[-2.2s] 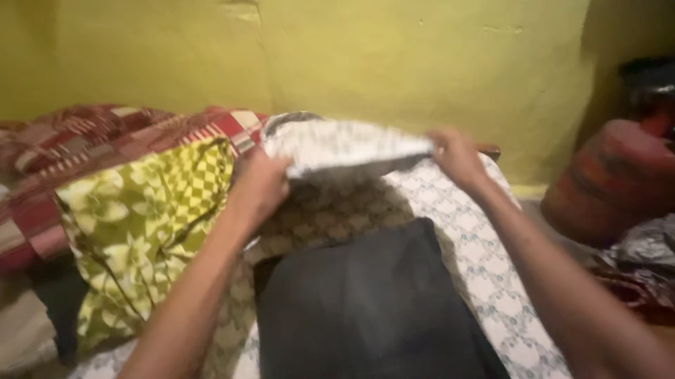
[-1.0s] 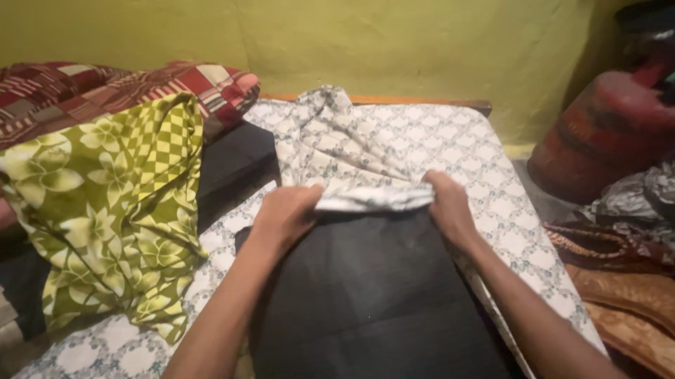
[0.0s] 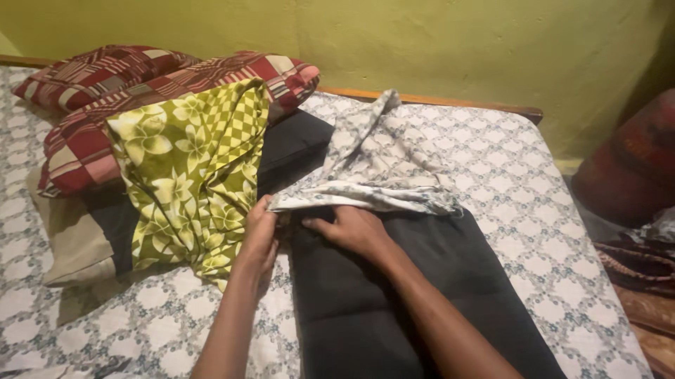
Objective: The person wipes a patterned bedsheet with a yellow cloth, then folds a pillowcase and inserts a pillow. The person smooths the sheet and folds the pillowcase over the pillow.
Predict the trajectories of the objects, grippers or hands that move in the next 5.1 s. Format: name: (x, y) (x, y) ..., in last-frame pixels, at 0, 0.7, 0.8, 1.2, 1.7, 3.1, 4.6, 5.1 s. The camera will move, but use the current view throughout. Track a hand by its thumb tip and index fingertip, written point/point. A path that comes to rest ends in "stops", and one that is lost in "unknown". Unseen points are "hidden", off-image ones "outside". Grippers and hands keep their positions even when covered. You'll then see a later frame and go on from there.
white floral-patterned pillowcase: (371, 168) (379, 198) (379, 196) (399, 214) (355, 210) (396, 215) (397, 238) (369, 248)
black, blue and tan pillow: (417, 311) (433, 325) (437, 325) (482, 335) (462, 343) (491, 365) outside outside
left hand: (283, 210)/(288, 202) (297, 278)/(302, 259) (300, 283)/(303, 267) (376, 280)/(352, 233) (454, 207)/(444, 200) (330, 264)/(326, 263) (439, 317)/(412, 279) (482, 256)/(482, 248)
right hand: (310, 226)/(323, 205) (344, 221)/(347, 208) (344, 224)/(347, 212) (378, 246)/(379, 238) (453, 232)/(451, 226) (369, 323)/(373, 305) (444, 330)/(435, 310) (488, 280)/(473, 271)

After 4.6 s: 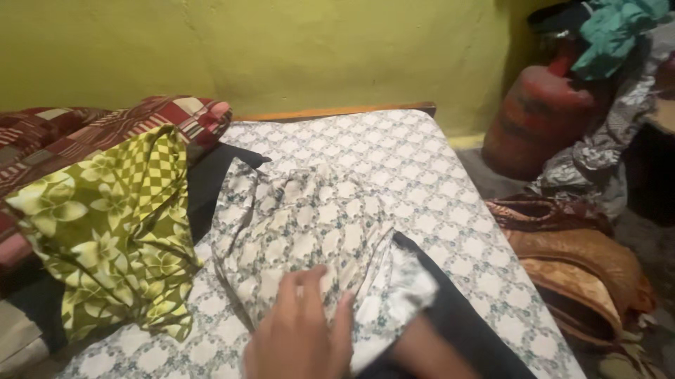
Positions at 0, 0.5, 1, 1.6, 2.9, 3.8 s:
white floral-patterned pillowcase: (306, 242) (302, 255) (311, 254) (319, 266) (328, 165) (303, 186)
black, blue and tan pillow: (432, 337) (427, 348) (397, 358) (407, 367) (387, 239) (383, 249)
left hand: (351, 301)/(327, 274) (398, 237)/(397, 230) (493, 277)/(492, 274) (341, 356)/(284, 353) (290, 233)/(294, 234) (401, 173)/(399, 175)
right hand: (374, 310)/(367, 294) (410, 255)/(398, 251) (403, 273)/(397, 261) (428, 259)/(426, 256) (328, 257)/(321, 237) (402, 203)/(402, 197)

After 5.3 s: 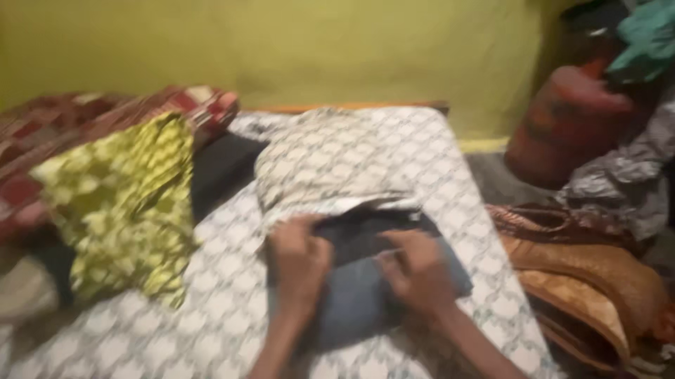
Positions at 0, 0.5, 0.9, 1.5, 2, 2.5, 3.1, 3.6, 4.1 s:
white floral-patterned pillowcase: (332, 168) (335, 167) (320, 162) (323, 185) (327, 170) (332, 174) (341, 173) (396, 157) (391, 157)
black, blue and tan pillow: (359, 247) (348, 251) (338, 234) (344, 249) (347, 235) (340, 250) (356, 254) (392, 247) (374, 240)
left hand: (330, 245)/(327, 218) (262, 238)/(259, 225) (267, 244)/(266, 241) (357, 281)/(348, 253) (444, 282)/(417, 227) (433, 256)/(410, 208) (416, 229)/(407, 219) (462, 252)/(445, 224) (436, 232)/(432, 224)
right hand: (381, 259)/(384, 233) (274, 296)/(275, 286) (292, 224)/(290, 220) (381, 224)/(376, 217) (399, 192)/(398, 174) (424, 202)/(425, 193) (432, 194)/(423, 189) (467, 220)/(462, 211) (470, 232)/(464, 225)

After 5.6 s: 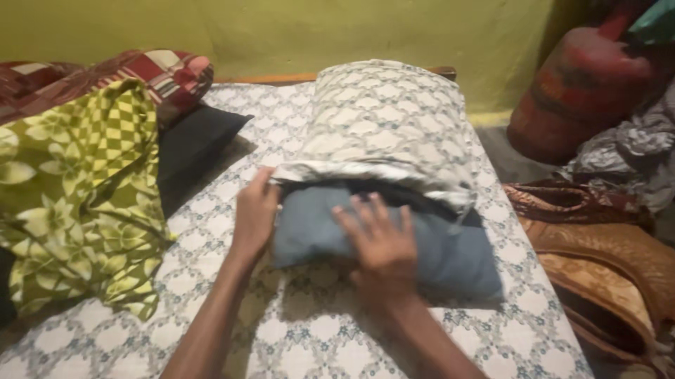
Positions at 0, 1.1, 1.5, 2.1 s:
white floral-patterned pillowcase: (385, 132) (373, 138) (322, 43) (338, 109)
black, blue and tan pillow: (385, 226) (389, 230) (395, 94) (368, 212)
left hand: (275, 193)/(280, 185) (300, 213)/(301, 204) (359, 170)/(353, 157) (351, 165)/(353, 148)
right hand: (361, 254)/(341, 205) (337, 256)/(329, 205) (428, 100)/(428, 95) (424, 256)/(428, 270)

